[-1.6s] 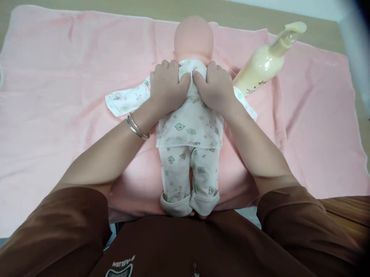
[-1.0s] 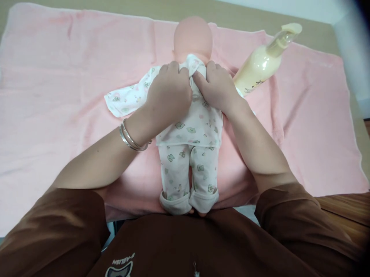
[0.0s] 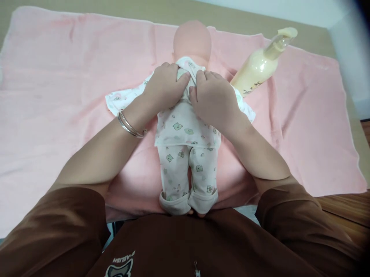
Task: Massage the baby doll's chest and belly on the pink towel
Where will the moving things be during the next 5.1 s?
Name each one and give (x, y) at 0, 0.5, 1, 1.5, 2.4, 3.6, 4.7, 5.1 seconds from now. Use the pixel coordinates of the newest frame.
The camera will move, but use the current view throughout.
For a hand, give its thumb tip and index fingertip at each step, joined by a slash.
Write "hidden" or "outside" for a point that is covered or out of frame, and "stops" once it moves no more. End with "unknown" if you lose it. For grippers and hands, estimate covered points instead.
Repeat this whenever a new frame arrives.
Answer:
left hand: (185, 75)/(181, 85) (184, 83)/(181, 92) unknown
right hand: (195, 84)/(195, 87) (196, 75)/(202, 85) (192, 76)/(200, 87) (196, 80)/(198, 87) (195, 80)/(197, 87) (194, 71)/(201, 78) (194, 83)/(193, 85) (195, 82)/(198, 81)

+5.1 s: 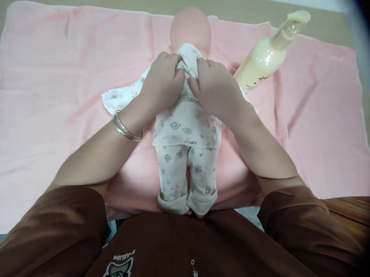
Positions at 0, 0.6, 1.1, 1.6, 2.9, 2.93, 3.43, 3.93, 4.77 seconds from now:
left hand: (180, 71)/(182, 80) (179, 75)/(179, 81) (186, 82)/(181, 83) (183, 66)/(185, 67) (180, 77)/(183, 82) (179, 74)/(180, 80) (182, 83)/(188, 88) (178, 72)/(178, 67) (185, 68)/(181, 67)
right hand: (194, 76)/(197, 76) (202, 75)/(201, 79) (201, 69)/(200, 75) (194, 77)/(195, 63) (197, 72)/(200, 71) (195, 76)/(198, 69) (199, 62)/(198, 62) (197, 73)/(197, 76) (194, 64)/(201, 72)

